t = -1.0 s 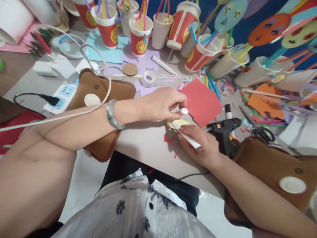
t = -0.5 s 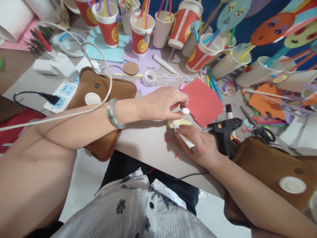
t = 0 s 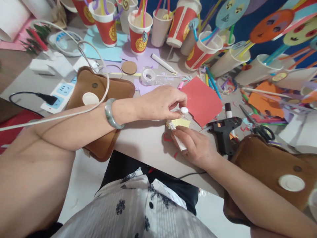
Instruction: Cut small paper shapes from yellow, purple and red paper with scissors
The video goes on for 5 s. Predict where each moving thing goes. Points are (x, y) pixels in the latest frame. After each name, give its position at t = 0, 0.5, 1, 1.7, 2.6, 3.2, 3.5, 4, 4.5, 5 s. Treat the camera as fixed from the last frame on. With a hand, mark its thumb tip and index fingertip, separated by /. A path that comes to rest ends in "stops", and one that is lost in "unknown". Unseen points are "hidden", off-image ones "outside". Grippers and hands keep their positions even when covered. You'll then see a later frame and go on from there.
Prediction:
white marker pen: (178, 139) (182, 138) (194, 135) (193, 132) (218, 120) (193, 85) (184, 82) (178, 84) (178, 84) (182, 84)
right hand: (177, 139)/(170, 133) (178, 142)/(174, 135) (184, 131)/(183, 128) (184, 129)/(184, 125) (207, 116)/(208, 121) (181, 96)/(183, 99) (171, 94)/(176, 100) (165, 98)/(162, 99) (163, 100)/(173, 98) (169, 96)/(176, 100)

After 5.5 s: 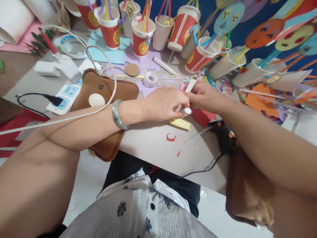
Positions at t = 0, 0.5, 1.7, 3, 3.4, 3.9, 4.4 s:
white marker pen: (190, 87) (236, 80) (220, 107) (226, 105) (225, 104) (220, 106) (219, 109)
yellow paper piece: (180, 124) (180, 124) (194, 115) (198, 108) (198, 108) (193, 110) (192, 111)
yellow glue stick with white end: (187, 110) (187, 109) (176, 82) (182, 84) stops
left hand: (185, 113)/(182, 112) (185, 112)/(182, 110) (181, 82)/(177, 81) (164, 91)/(182, 84) (197, 111)/(187, 106) (186, 112)/(186, 112) (185, 114)/(190, 114)
right hand: (179, 97)/(183, 103) (227, 73)/(234, 81) (195, 116)/(211, 110) (199, 109)/(218, 105) (200, 111)/(218, 106) (196, 114)/(213, 108) (196, 115)/(211, 110)

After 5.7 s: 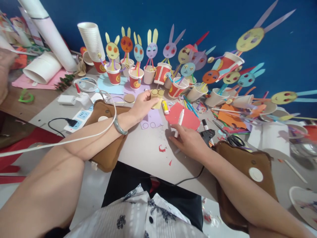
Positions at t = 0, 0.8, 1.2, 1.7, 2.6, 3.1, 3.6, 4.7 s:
white marker pen: (180, 122) (174, 112) (174, 113) (179, 105) (178, 107) (171, 118) (168, 115) (167, 121)
yellow paper piece: (157, 99) (156, 97) (156, 97) (154, 95) (165, 99) (157, 94) (159, 98) (168, 101)
pink pen cap: hidden hidden hidden hidden hidden (160, 97) (163, 110) (166, 108)
left hand: (159, 99)/(160, 96) (159, 99)/(158, 97) (157, 98)/(157, 97) (153, 98)/(153, 98) (168, 105)/(169, 105) (161, 90)/(160, 97) (164, 91)/(163, 100) (173, 100)/(168, 108)
right hand: (172, 136)/(171, 127) (167, 120)/(170, 115) (181, 118)/(184, 116) (174, 111)/(176, 113) (164, 108)/(167, 112) (165, 123)/(164, 122) (165, 121)/(164, 124) (163, 116)/(163, 127)

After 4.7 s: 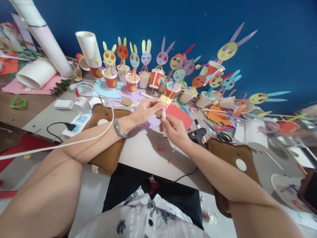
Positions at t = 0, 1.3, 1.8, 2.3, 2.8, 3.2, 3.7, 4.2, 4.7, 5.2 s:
white marker pen: (164, 121) (197, 118) stops
yellow paper piece: (164, 102) (158, 102) (163, 108) (161, 106) (165, 114) (165, 117) (165, 119) stops
black-handled scissors: (220, 135) hidden (242, 118) (185, 129) (179, 134) stops
pink pen cap: (163, 109) (188, 118) stops
left hand: (169, 102)/(164, 110) (156, 108)/(151, 99) (163, 113)/(161, 112) (162, 108)/(160, 109) (166, 115)/(161, 117) (167, 119)/(162, 121) (167, 121)/(165, 122) (167, 121)/(165, 123) (168, 121)/(165, 123) (168, 123)/(164, 125)

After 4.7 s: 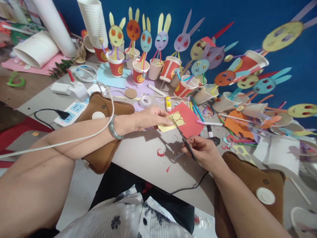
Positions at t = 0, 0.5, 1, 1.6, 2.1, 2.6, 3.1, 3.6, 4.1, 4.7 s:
yellow paper piece: (171, 122) (171, 124) (167, 129) (161, 136) (159, 139) (156, 141) (156, 141) (156, 141) (159, 144) (178, 145)
black-handled scissors: (184, 139) (184, 142) (183, 144) (180, 145) (178, 147) (186, 141) (191, 139) (188, 139) (193, 138) (205, 139)
small yellow cutout with drawn circles: hidden hidden hidden hidden (168, 131) (164, 120) (144, 142) (140, 131) (137, 120) (137, 120)
left hand: (174, 124)/(171, 126) (175, 126)/(169, 128) (170, 130)/(165, 131) (172, 132)/(167, 132) (166, 132)/(165, 133) (161, 120)/(160, 123) (141, 138)/(141, 140) (145, 123)/(139, 119) (156, 137)/(155, 139) (175, 143)/(168, 147)
right hand: (177, 149)/(188, 149) (176, 149)/(192, 150) (176, 149)/(192, 152) (174, 154)/(188, 154) (176, 152)/(187, 154) (185, 145)/(193, 149) (187, 141)/(196, 146) (186, 141)/(192, 146) (186, 140)/(193, 143) (180, 149)/(190, 141)

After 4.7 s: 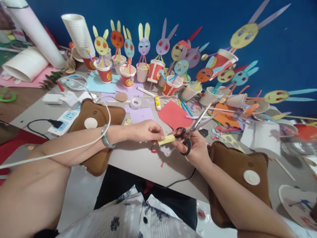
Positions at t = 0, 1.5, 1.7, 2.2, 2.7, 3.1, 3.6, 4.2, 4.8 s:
yellow paper piece: (167, 139) (165, 140) (165, 138) (166, 135) (157, 101) (163, 111) (165, 132) (165, 132) (170, 136)
black-handled scissors: (190, 132) (187, 131) (187, 131) (188, 130) (183, 127) (164, 138) (162, 145) (163, 149) (163, 149)
left hand: (165, 138)/(160, 143) (163, 140)/(161, 141) (163, 139)/(163, 138) (163, 140)/(168, 135) (152, 103)/(155, 102) (159, 109)/(157, 113) (164, 128)/(164, 127) (162, 129)/(163, 127) (166, 145)/(164, 141)
right hand: (169, 143)/(178, 135) (168, 141)/(178, 135) (168, 140)/(179, 135) (169, 137)/(180, 134) (173, 132)/(182, 132) (170, 141)/(173, 137) (168, 147)/(168, 144) (171, 139)/(169, 140) (172, 133)/(176, 138)

